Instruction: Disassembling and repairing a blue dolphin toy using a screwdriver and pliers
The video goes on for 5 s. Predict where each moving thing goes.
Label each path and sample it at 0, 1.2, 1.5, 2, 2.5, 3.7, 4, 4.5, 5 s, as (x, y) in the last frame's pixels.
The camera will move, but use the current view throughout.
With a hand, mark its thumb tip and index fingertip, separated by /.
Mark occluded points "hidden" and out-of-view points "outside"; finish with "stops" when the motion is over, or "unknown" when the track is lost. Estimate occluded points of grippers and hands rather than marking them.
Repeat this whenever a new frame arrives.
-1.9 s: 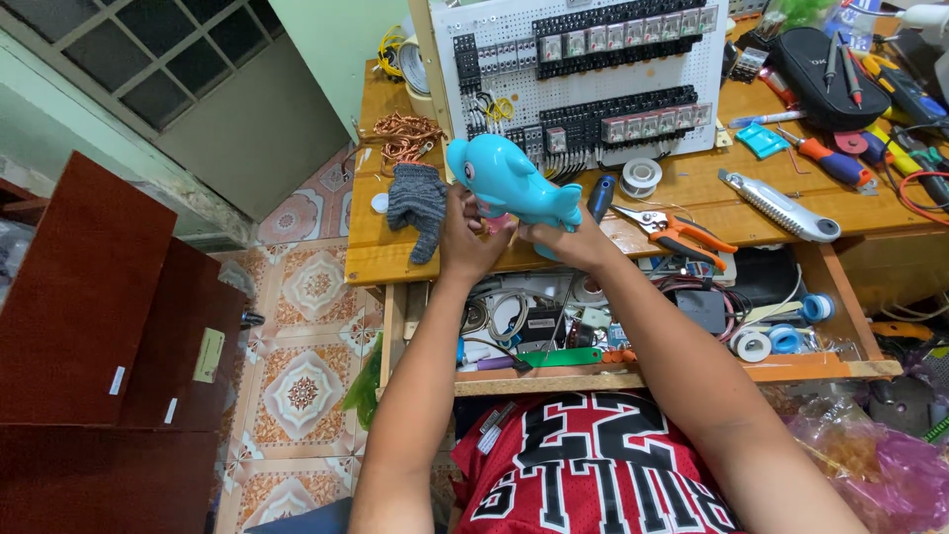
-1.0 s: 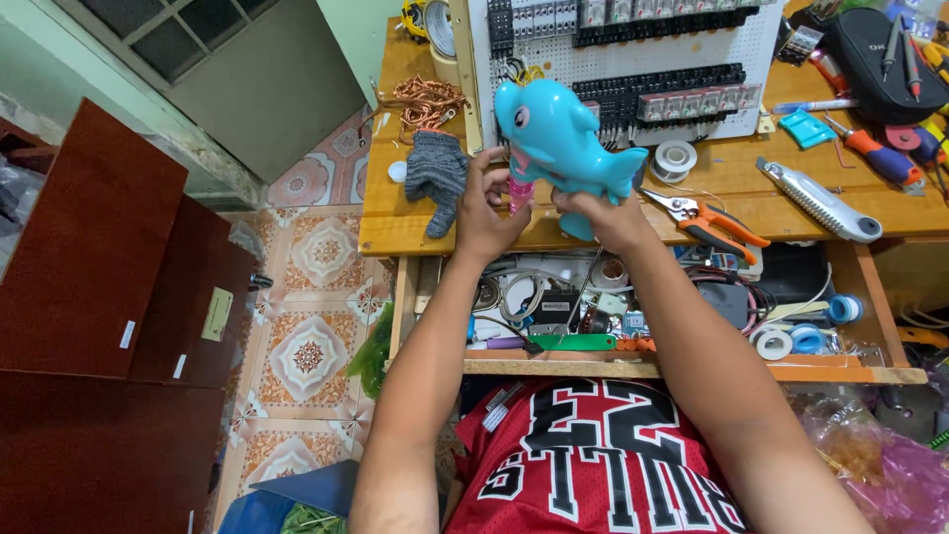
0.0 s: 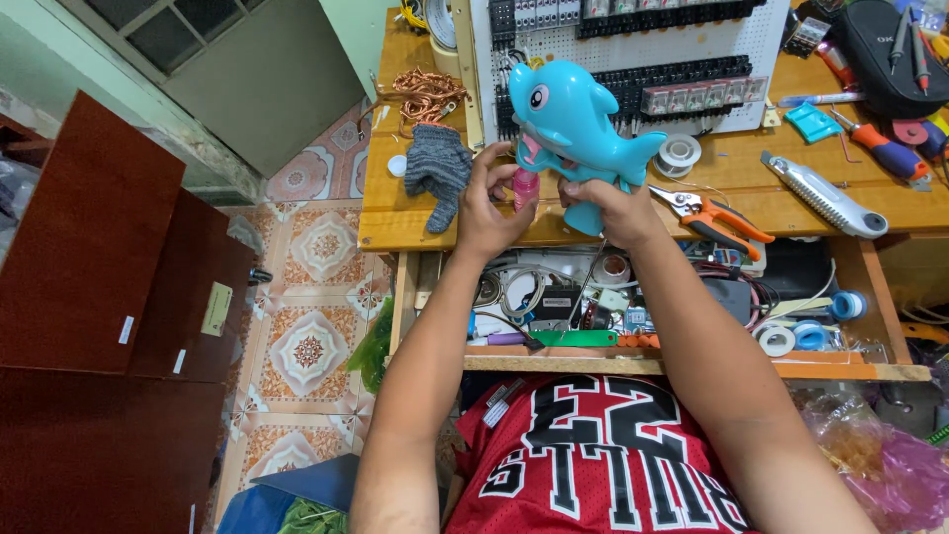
blue dolphin bubble gun toy: (581, 131) (586, 128) (584, 129) (586, 128) (587, 126) (601, 122) (611, 117) (606, 118) (599, 120)
left hand: (535, 202)/(507, 146) (538, 204)/(510, 145) (537, 204)/(508, 147) (537, 204)/(511, 146) (539, 204)/(518, 159) (542, 202)/(524, 170) stops
right hand: (562, 187)/(567, 181) (566, 186)/(571, 181) (564, 188)/(569, 180) (571, 188)/(571, 178) (577, 188)/(572, 177) (594, 178)/(575, 156) (608, 169)/(583, 145) (614, 163)/(588, 143) (614, 160)/(587, 144)

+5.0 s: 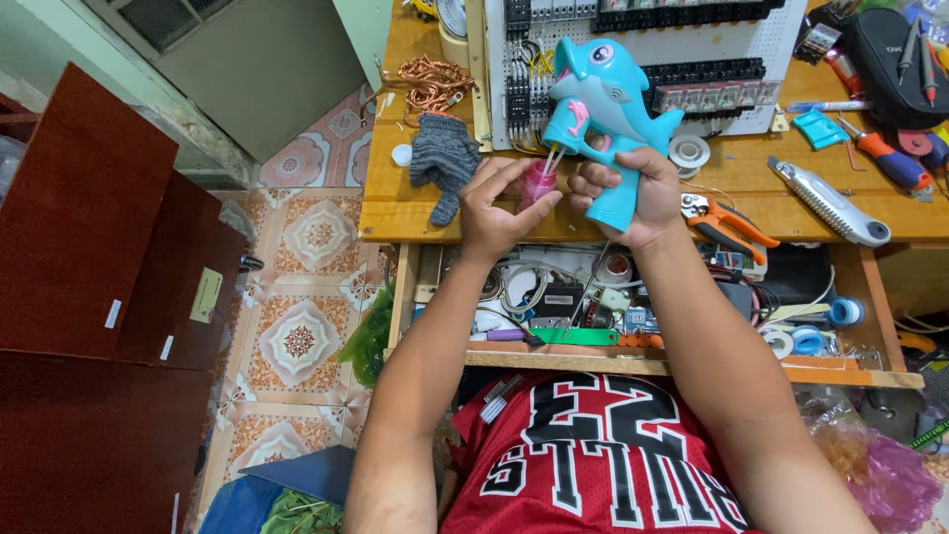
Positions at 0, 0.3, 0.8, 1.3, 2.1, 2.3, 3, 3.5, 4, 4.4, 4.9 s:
right hand: (624, 156)/(598, 139) (622, 153)/(593, 137) (620, 149)/(586, 138) (623, 146)/(588, 137) (602, 159)/(585, 165) (605, 161)/(579, 153) (600, 168)/(582, 185) (603, 163)/(580, 168) (599, 167)/(577, 169) (598, 170)/(574, 149) (602, 170)/(581, 144)

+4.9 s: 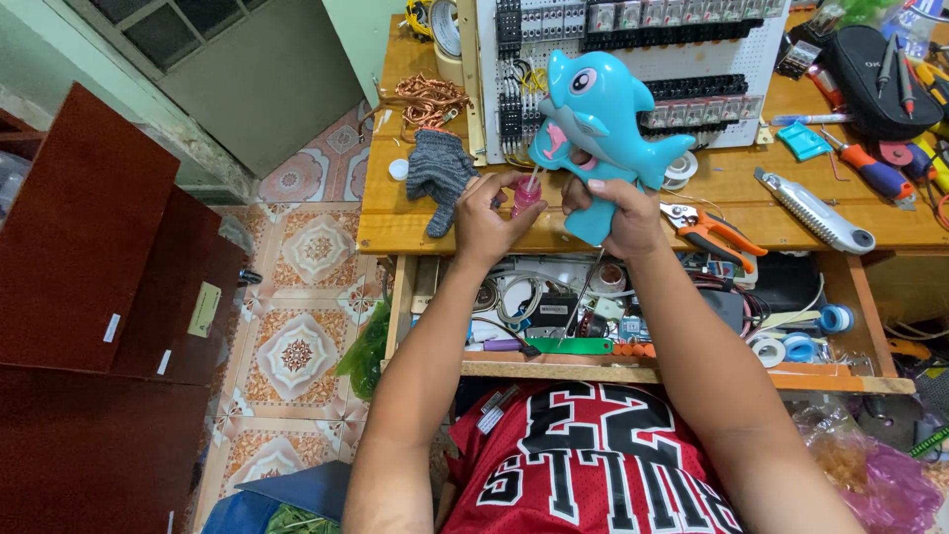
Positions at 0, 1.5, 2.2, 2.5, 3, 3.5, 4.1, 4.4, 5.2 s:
blue dolphin bubble gun toy: (607, 128) (630, 121) (606, 108) (538, 192) (531, 206) (532, 212) (525, 209) (527, 200) (528, 191)
small pink bottle: (526, 194) (530, 200) (465, 145) (371, 47) (396, 28) (405, 27) (415, 31) stops
left hand: (543, 208)/(525, 180) (551, 210)/(532, 182) (484, 162)/(458, 136) (378, 63)/(360, 39) (402, 39)/(388, 24) (414, 40)/(402, 24) (411, 35)/(389, 12) (390, 58)/(386, 42) (401, 184)/(410, 146)
right hand: (595, 183)/(573, 159) (612, 179)/(598, 204) (585, 180)/(591, 178) (567, 247)/(561, 188) (579, 259)/(555, 197) (575, 258)/(557, 201) (554, 260)/(549, 204) (555, 251)/(549, 199) (554, 240)/(551, 190)

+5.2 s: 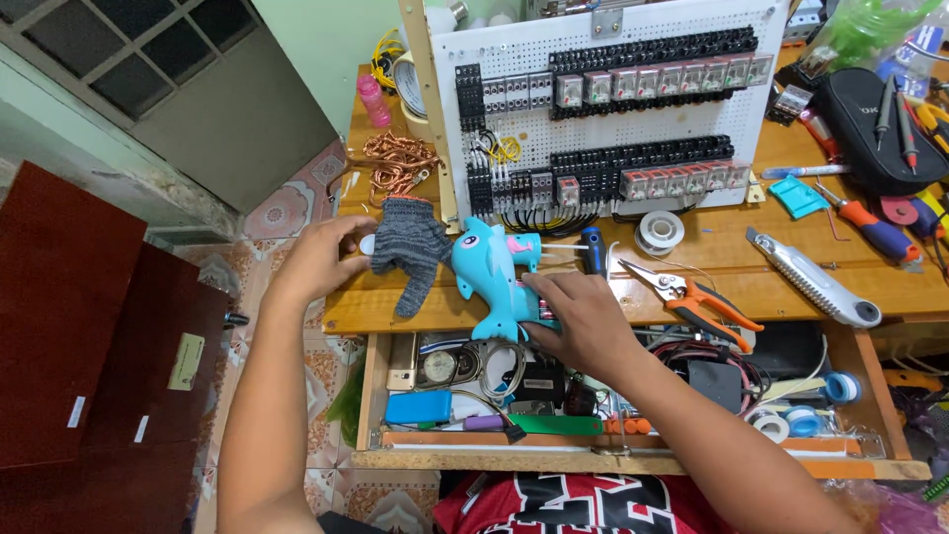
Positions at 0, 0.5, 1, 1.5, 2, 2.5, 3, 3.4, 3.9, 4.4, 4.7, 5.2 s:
white bottle cap: (368, 245) (328, 148) (334, 61) (361, 79) stops
left hand: (365, 265)/(373, 224) (337, 160)/(326, 134) (345, 59)/(332, 53) (372, 81)/(358, 80) (366, 91)/(363, 76) (367, 88)/(363, 74) (373, 86)/(368, 74) (381, 88)/(366, 72) (376, 77)/(362, 78) stops

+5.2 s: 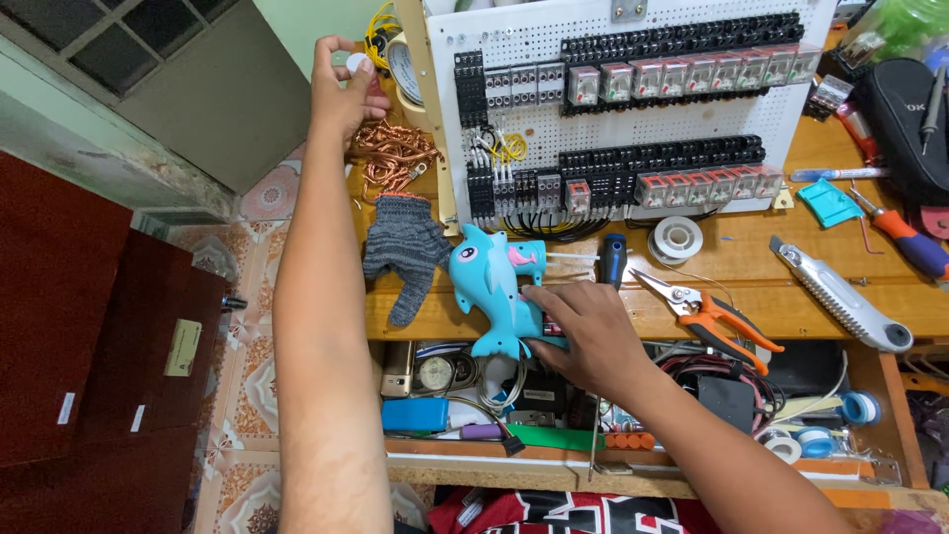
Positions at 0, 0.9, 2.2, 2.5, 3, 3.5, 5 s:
blue dolphin bubble gun toy: (497, 286) (498, 286) (495, 290) (500, 284) (526, 310) (522, 305) (516, 297)
long screwdriver with blue and black handle: (611, 261) (611, 261) (611, 261) (611, 261) (611, 261) (617, 269) (643, 381)
left hand: (368, 60)/(354, 51) (354, 63)/(359, 53) (291, 63)/(256, 44) (484, 313)/(442, 234) (546, 364)/(529, 275) (540, 369)/(523, 277) (538, 354)/(510, 279)
right hand: (526, 343)/(525, 291) (529, 344)/(526, 292) (526, 346)/(523, 301) (530, 337)/(528, 292) (583, 331)/(575, 285) (610, 290)/(627, 248) (631, 412)/(650, 334)

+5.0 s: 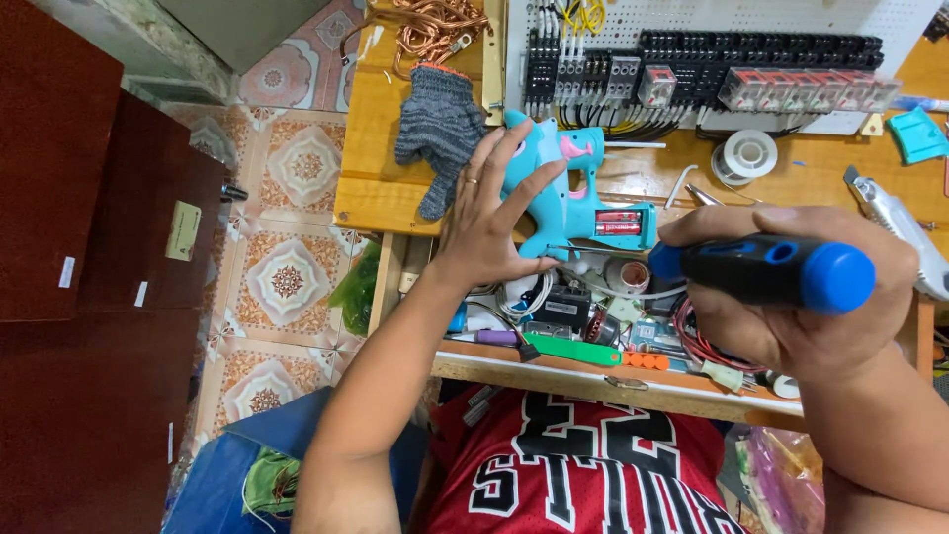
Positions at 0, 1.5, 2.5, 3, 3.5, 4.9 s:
blue dolphin bubble gun toy: (560, 193) (527, 154) (515, 130) (576, 145) (537, 156) (544, 186)
long screwdriver with blue and black handle: (734, 270) hidden hidden hidden (591, 338) (621, 263)
left hand: (570, 259)/(562, 168) (562, 262)/(560, 170) (560, 240)/(537, 144) (554, 239)/(538, 143) (555, 253)/(557, 166) (562, 266)/(564, 165)
right hand: (704, 306)/(757, 216) (559, 315)/(501, 247) (483, 351)/(523, 285) (546, 317)/(513, 280) (533, 360)/(533, 322) (547, 285)/(566, 276)

